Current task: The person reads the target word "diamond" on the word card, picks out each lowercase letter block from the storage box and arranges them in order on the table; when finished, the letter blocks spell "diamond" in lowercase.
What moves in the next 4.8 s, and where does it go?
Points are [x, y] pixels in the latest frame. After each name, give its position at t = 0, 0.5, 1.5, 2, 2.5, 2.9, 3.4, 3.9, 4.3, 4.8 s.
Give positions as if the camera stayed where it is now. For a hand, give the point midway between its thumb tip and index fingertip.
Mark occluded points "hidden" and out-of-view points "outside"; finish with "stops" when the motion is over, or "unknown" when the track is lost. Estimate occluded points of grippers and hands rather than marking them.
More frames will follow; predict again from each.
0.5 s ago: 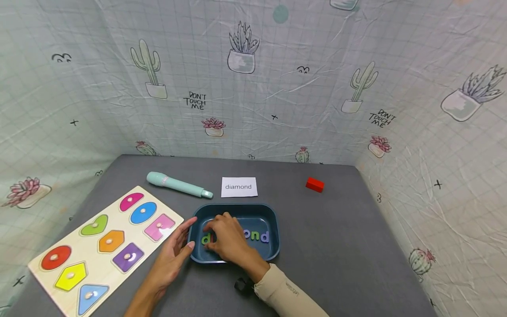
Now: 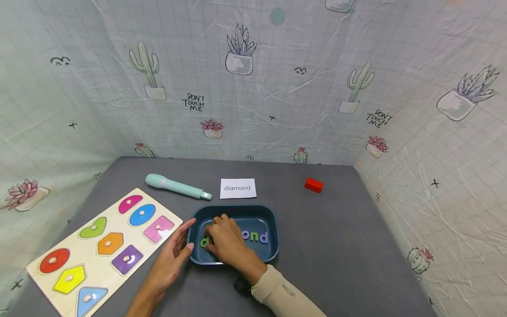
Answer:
green letter d: [204, 241] [204, 235] [228, 225] [256, 221] [279, 219] [287, 223] [292, 224] stops
right hand: [202, 243] [200, 237] [226, 227] [254, 222] [279, 222] [287, 226] [291, 224] [290, 226] [282, 220] [254, 224]

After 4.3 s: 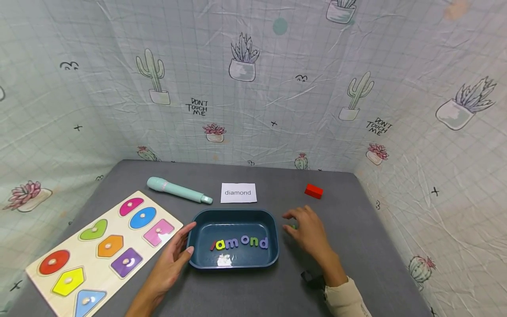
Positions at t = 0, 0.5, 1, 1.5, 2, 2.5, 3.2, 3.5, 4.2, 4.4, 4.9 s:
red letter i: [212, 247] [212, 247] [212, 247] [212, 247] [212, 247] [212, 247] [212, 238] [214, 232] [234, 228] [241, 225] [261, 220]
right hand: [282, 224] [255, 228] [225, 237] [208, 244] [208, 249] [209, 250] [208, 238] [210, 234] [230, 229] [237, 227] [258, 221]

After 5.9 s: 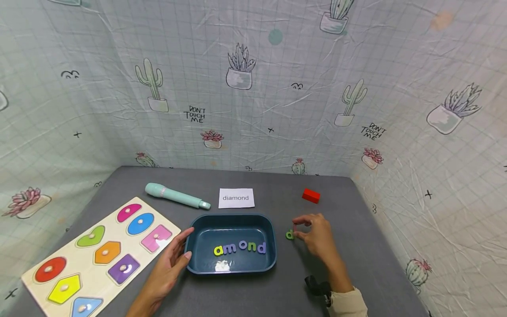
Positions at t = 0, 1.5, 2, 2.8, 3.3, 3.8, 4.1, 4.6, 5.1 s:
yellow letter a: [219, 251] [219, 251] [219, 251] [219, 251] [219, 251] [218, 249] [217, 248] [224, 236] [256, 223]
right hand: [292, 229] [292, 227] [272, 226] [235, 240] [218, 246] [214, 250] [214, 250] [221, 238] [254, 225]

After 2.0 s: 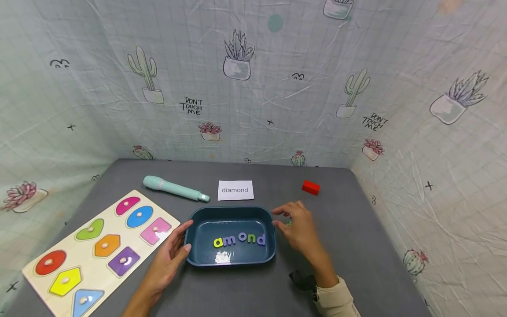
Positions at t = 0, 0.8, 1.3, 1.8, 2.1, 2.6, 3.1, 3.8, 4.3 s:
yellow letter a: [218, 242] [218, 242] [218, 242] [218, 242] [216, 241] [223, 229] [255, 216] [293, 215] [305, 219]
right hand: [271, 220] [234, 233] [217, 239] [214, 243] [213, 243] [220, 231] [253, 218] [291, 217] [303, 221]

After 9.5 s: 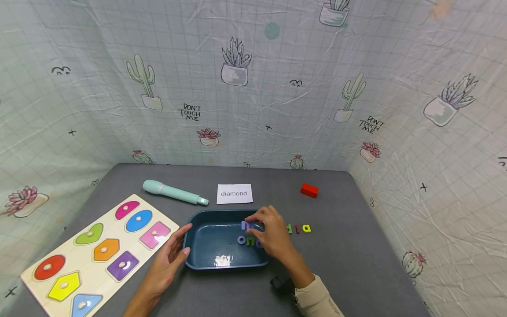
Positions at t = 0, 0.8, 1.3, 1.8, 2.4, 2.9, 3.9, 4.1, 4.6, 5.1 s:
purple letter m: [247, 225] [276, 222] [293, 223] [311, 224] [318, 229] stops
right hand: [244, 228] [273, 224] [291, 224] [309, 225] [317, 230] [314, 228] [259, 228] [250, 230] [235, 235] [238, 243]

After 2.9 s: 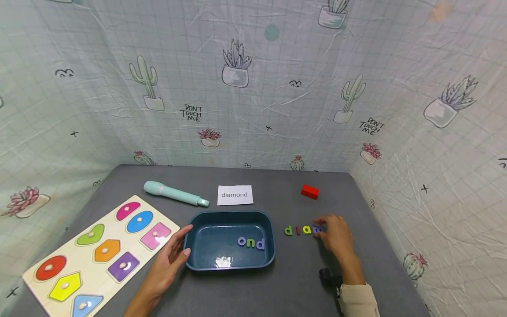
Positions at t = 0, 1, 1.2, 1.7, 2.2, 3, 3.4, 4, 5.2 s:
lavender letter o: [242, 241] [242, 241] [242, 241] [241, 241] [241, 241] [240, 232] [251, 224] [285, 221] [331, 231]
right hand: [314, 230] [259, 229] [250, 231] [235, 236] [238, 243] [237, 234] [249, 226] [283, 223] [329, 233]

